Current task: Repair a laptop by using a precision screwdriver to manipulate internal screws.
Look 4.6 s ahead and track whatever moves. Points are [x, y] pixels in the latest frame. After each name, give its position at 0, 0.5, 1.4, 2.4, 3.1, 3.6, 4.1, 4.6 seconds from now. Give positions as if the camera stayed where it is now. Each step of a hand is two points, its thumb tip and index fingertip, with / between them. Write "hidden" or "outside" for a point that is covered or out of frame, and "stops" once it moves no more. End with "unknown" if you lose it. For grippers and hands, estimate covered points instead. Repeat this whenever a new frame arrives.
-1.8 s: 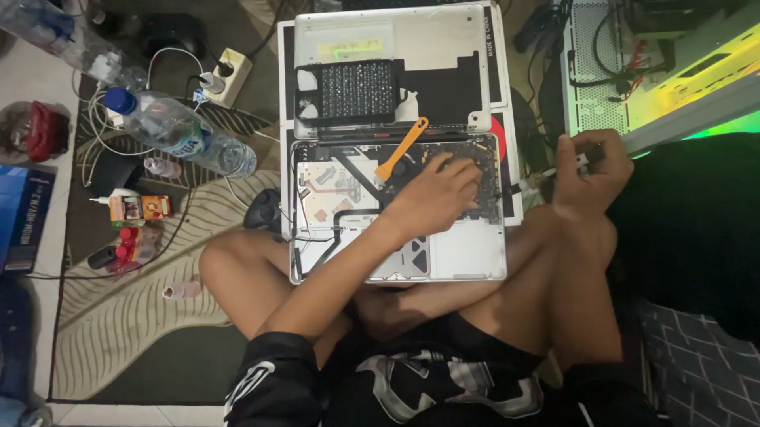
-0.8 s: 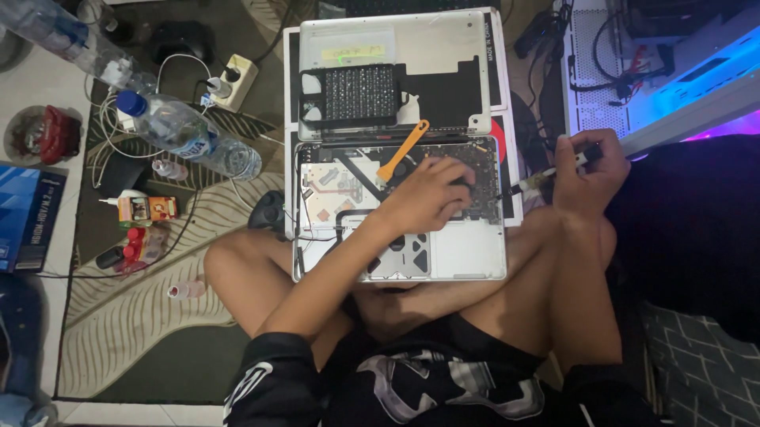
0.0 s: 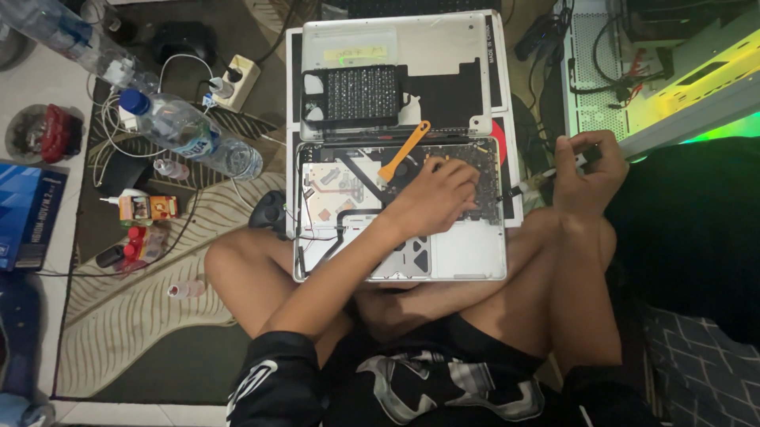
precision screwdriver: [545, 177] [543, 180] [511, 199] [501, 199] [492, 203] [486, 207] [489, 206] [495, 198]
left hand: [473, 206]/[469, 195] [463, 202]/[453, 200] [461, 223]/[460, 213] [468, 212]/[464, 211] [471, 214]/[465, 211] [465, 216]/[465, 209] [460, 220]/[470, 207] [460, 220]/[469, 208]
right hand: [566, 135]/[571, 146] [572, 140]/[576, 152] [517, 167]/[529, 174] [503, 166]/[517, 179] [492, 185]/[505, 180] [487, 211]/[504, 193] [488, 208]/[496, 195] [503, 184]/[511, 178]

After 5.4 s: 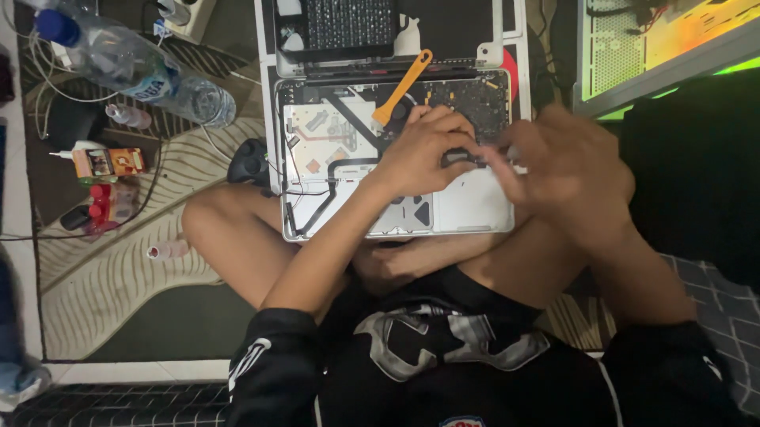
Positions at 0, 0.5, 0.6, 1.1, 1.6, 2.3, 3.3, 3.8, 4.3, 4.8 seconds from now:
right hand: [482, 148]/[515, 143] [495, 152]/[502, 136] [496, 153]/[502, 139] [498, 152]/[521, 141] [502, 149]/[516, 136] [499, 168]/[509, 141] [493, 152]/[528, 145] [503, 154]/[502, 124] [495, 155]/[494, 114] [476, 155]/[509, 117]

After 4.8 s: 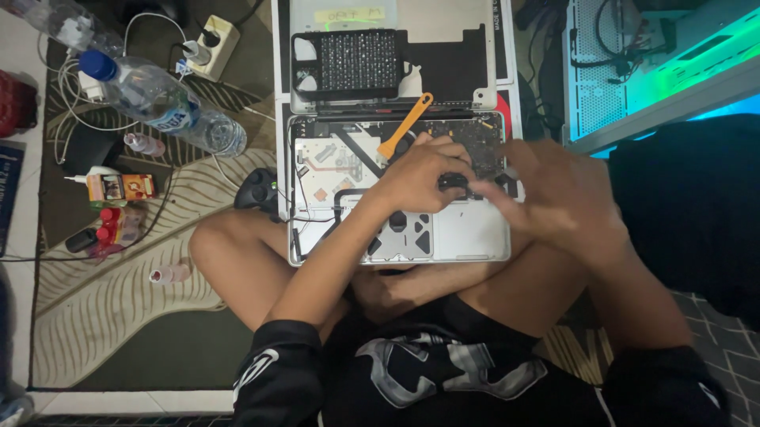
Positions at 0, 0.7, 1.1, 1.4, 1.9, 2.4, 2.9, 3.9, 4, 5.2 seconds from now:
right hand: [475, 187]/[505, 154] [503, 192]/[499, 156] [500, 189]/[493, 149] [496, 183]/[487, 155] [505, 190]/[489, 157] [502, 197]/[488, 176] [500, 184]/[495, 148] [497, 180]/[525, 157] [508, 173]/[521, 160] [478, 191]/[508, 171]

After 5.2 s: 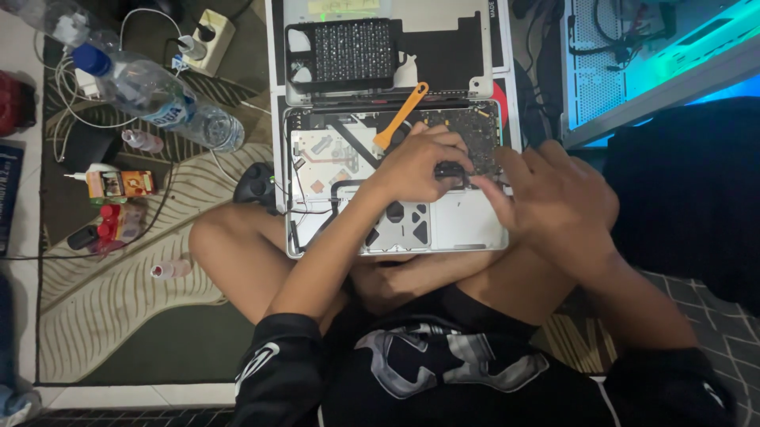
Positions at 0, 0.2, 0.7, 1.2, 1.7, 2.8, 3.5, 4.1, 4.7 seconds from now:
precision screwdriver: [499, 184] [492, 177] [524, 162] [536, 161] [536, 162] [463, 162] [453, 160] [437, 148] [440, 148]
left hand: [462, 182]/[469, 175] [464, 186]/[470, 180] [472, 190]/[469, 185] [468, 202]/[457, 196] [467, 209]/[461, 202] [410, 171]/[420, 163] [420, 178]/[418, 171] stops
right hand: [474, 180]/[505, 158] [485, 172]/[506, 150] [539, 135]/[548, 137] [563, 133]/[571, 134] [561, 134]/[569, 139] [467, 138]/[475, 138] [455, 138]/[463, 136] [434, 130]/[435, 118] [437, 131]/[443, 109]

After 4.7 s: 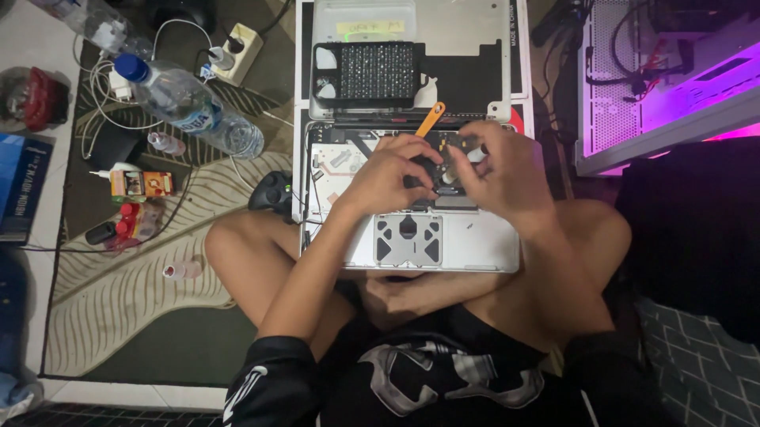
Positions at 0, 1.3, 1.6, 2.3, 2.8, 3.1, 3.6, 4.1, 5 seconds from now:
precision screwdriver: [455, 171] [440, 182] [437, 179] [445, 185] [442, 184] stops
right hand: [453, 154]/[459, 134] [424, 181]/[450, 167] [429, 174]/[450, 170] [441, 180]/[452, 169] [446, 186]/[438, 170] [435, 172]/[450, 163] [439, 178]/[445, 167] [437, 185]/[442, 166] [444, 180]/[443, 163]

